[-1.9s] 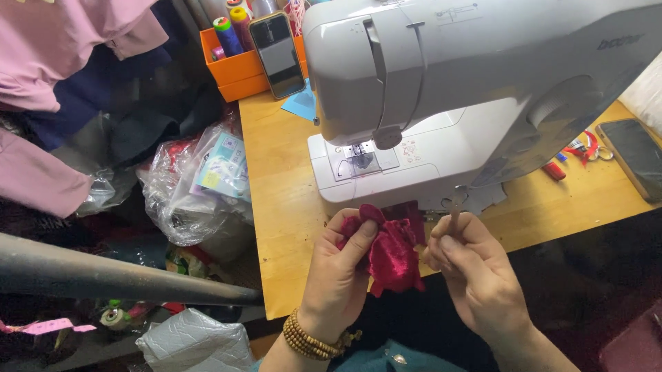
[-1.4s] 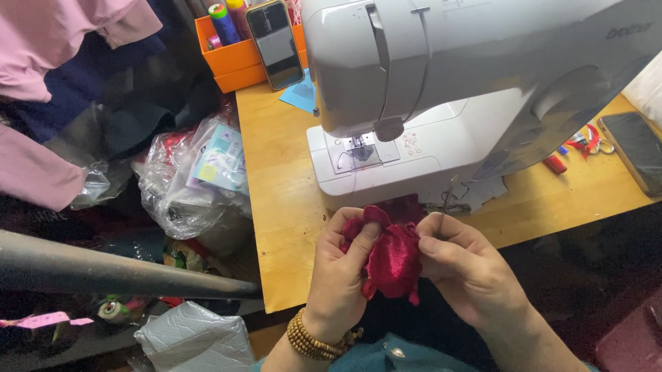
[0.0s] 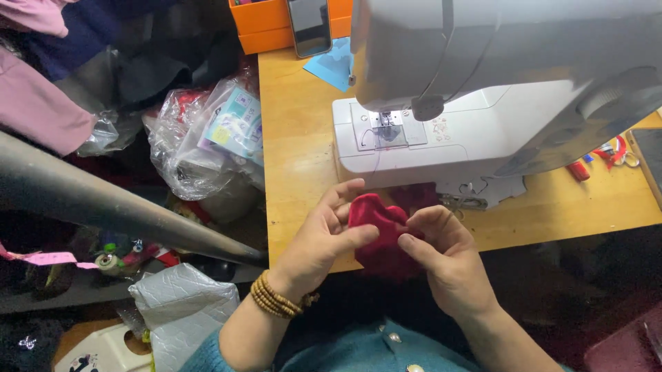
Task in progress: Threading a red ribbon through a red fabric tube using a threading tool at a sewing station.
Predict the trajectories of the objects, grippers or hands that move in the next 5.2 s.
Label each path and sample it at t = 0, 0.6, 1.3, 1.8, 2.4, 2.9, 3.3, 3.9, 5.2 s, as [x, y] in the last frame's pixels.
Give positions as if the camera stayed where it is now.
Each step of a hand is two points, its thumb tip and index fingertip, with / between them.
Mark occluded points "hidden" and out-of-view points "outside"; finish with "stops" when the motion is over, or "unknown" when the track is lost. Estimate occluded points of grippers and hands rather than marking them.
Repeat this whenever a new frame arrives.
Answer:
red velvet fabric piece with ribbon loop: [383, 236] [364, 262] [374, 270] [382, 252] [383, 252] [388, 254] [397, 270] [404, 285] [357, 227]
flat metal threading tool: hidden [430, 208] [427, 204] [445, 200] [445, 204] [456, 208] [504, 239] [540, 281] [439, 244]
left hand: [373, 230]/[365, 185] [367, 227]/[366, 190] [376, 225]/[374, 192] [368, 245]/[363, 201] [366, 248]/[363, 201] [369, 245]/[366, 201] [376, 256]/[380, 206] [363, 245]/[360, 229] [341, 200]/[354, 195]
right hand: [405, 241]/[413, 224] [401, 244]/[396, 243] [396, 249]/[400, 237] [415, 229]/[417, 225] [415, 236]/[413, 227] [415, 223]/[414, 228] [435, 243]/[430, 249] [450, 270]/[444, 270] [446, 265]/[430, 272]

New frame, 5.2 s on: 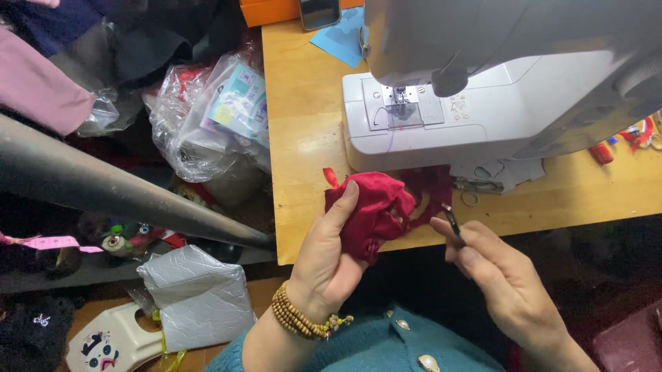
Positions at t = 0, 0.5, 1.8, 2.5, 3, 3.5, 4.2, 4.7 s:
red velvet fabric piece with ribbon loop: [370, 212] [369, 200] [390, 197] [419, 208] [425, 216] [433, 218] [438, 232] [446, 231]
flat metal threading tool: [456, 230] [433, 254] [433, 238] hidden hidden hidden [446, 194] hidden
left hand: [354, 183]/[367, 177] [369, 194]/[369, 171] [378, 198]/[342, 153] [395, 201]/[390, 201] [419, 210]/[405, 171] [437, 217]/[419, 167] [446, 220]/[435, 211] [429, 221]/[423, 205]
right hand: [464, 252]/[446, 259] [447, 268]/[437, 242] [441, 244]/[420, 217] [446, 245]/[433, 226] [448, 251]/[431, 217] [456, 247]/[451, 238] [458, 248]/[448, 221] [461, 264]/[454, 253]

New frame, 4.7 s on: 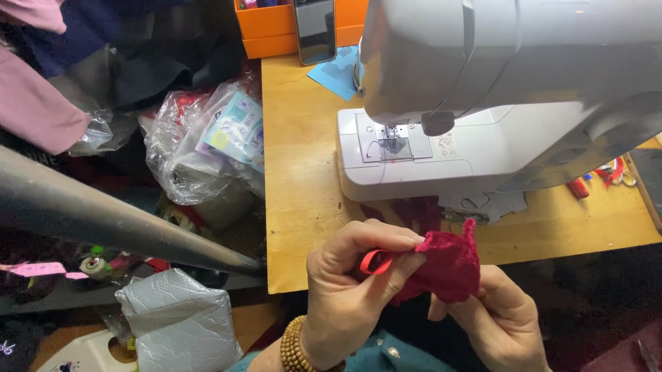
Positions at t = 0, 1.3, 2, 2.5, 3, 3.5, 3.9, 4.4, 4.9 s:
red velvet fabric piece with ribbon loop: [437, 267] [440, 274] [446, 272] [444, 277] [441, 279] [434, 277] [427, 274] [417, 265] [413, 257]
left hand: [420, 258]/[415, 243] [428, 262]/[423, 255] [430, 260]/[419, 245] [429, 270]/[424, 258] [427, 273]/[420, 256] [412, 265]/[398, 262] [418, 255]/[416, 249] [418, 250]/[415, 239] [411, 240]/[416, 221]
right hand: [450, 297]/[443, 286] [451, 299]/[448, 291] [461, 294]/[460, 282] [455, 302]/[444, 291] [453, 302]/[441, 298] [458, 298]/[453, 283] [454, 296]/[444, 283] [437, 287]/[431, 281] [434, 285]/[423, 258]

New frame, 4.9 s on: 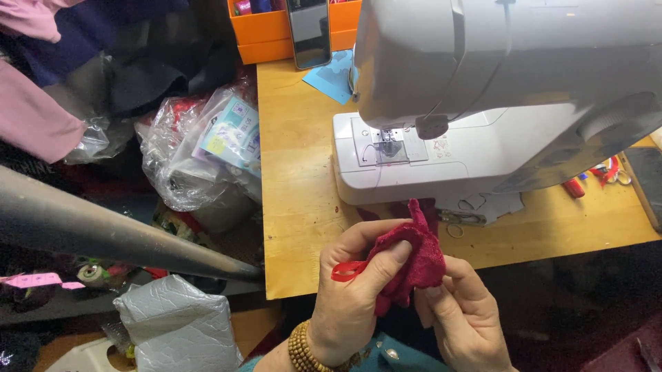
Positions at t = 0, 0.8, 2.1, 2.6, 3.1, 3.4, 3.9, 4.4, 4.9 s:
red velvet fabric piece with ribbon loop: [410, 260] [407, 254] [418, 249] [425, 258] [432, 263] [424, 258] [428, 258] [429, 260] [426, 255]
left hand: [407, 245]/[411, 225] [411, 239]/[410, 239] [400, 235]/[397, 228] [431, 260]/[425, 248] [424, 258]/[418, 257] [410, 239]/[400, 254] [405, 241]/[402, 241] [421, 249]/[407, 255] [413, 243]/[406, 249]
right hand: [431, 288]/[420, 261] [430, 282]/[421, 260] [434, 281]/[427, 243] [439, 286]/[438, 242] [445, 290]/[455, 237] [436, 284]/[434, 243] [436, 287]/[448, 235] [434, 286]/[439, 243] [435, 281]/[444, 233]

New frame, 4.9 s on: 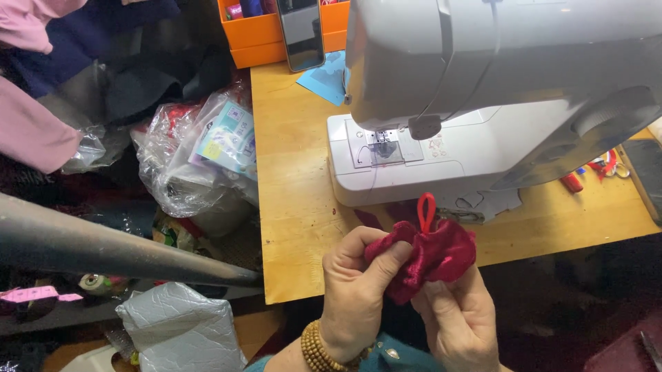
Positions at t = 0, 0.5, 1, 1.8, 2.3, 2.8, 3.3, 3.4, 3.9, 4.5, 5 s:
red velvet fabric piece with ribbon loop: [422, 257] [419, 256] [415, 249] [394, 255] [390, 261] [388, 266] [377, 278] [369, 280] [364, 268] [414, 280] [434, 321]
flat metal threading tool: hidden hidden hidden hidden hidden hidden hidden [405, 291] [485, 238] [506, 232] [506, 232]
left hand: [408, 245]/[401, 252] [402, 238]/[397, 230] [387, 231]/[383, 226] [364, 239]/[349, 241] [374, 262]/[362, 215] [374, 279]/[376, 255] [367, 274]/[362, 271] [364, 273]/[360, 269] [358, 258]/[356, 251] [413, 286]/[410, 279] [401, 333]/[415, 336]
right hand: [431, 282]/[440, 234] [425, 284]/[421, 252] [427, 275]/[423, 239] [431, 281]/[412, 268] [426, 283]/[407, 277] [421, 286]/[400, 279] [410, 297]/[390, 290] [411, 298]/[388, 282] [512, 247]/[503, 241] [423, 315]/[426, 241] [459, 309]/[474, 297]

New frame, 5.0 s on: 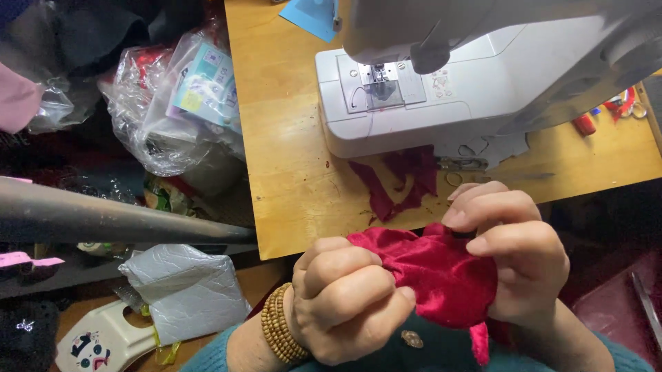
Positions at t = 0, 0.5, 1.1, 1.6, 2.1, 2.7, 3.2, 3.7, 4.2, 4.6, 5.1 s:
red velvet fabric piece with ribbon loop: [432, 277] [415, 271] [424, 283] [424, 298] [376, 247] [371, 226] [380, 248] [360, 221] [378, 238] [382, 226] [390, 227]
left hand: [396, 291]/[411, 293] [389, 268]/[382, 240] [407, 274]/[407, 267] [418, 297]/[401, 291] [356, 214]/[346, 209] [351, 197]/[342, 185] [329, 188]/[348, 184] [361, 202]/[354, 202] [378, 220]/[376, 217] [368, 203]/[366, 194] [381, 204]/[371, 212]
right hand: [460, 264]/[478, 250] [437, 296]/[418, 244] [446, 292]/[436, 282] [463, 305]/[455, 293] [455, 242]/[415, 193] [410, 236]/[414, 216] [414, 236]/[420, 221] [422, 203]/[426, 197] [394, 222]/[401, 217] [397, 215]/[412, 214] [399, 207]/[414, 207]

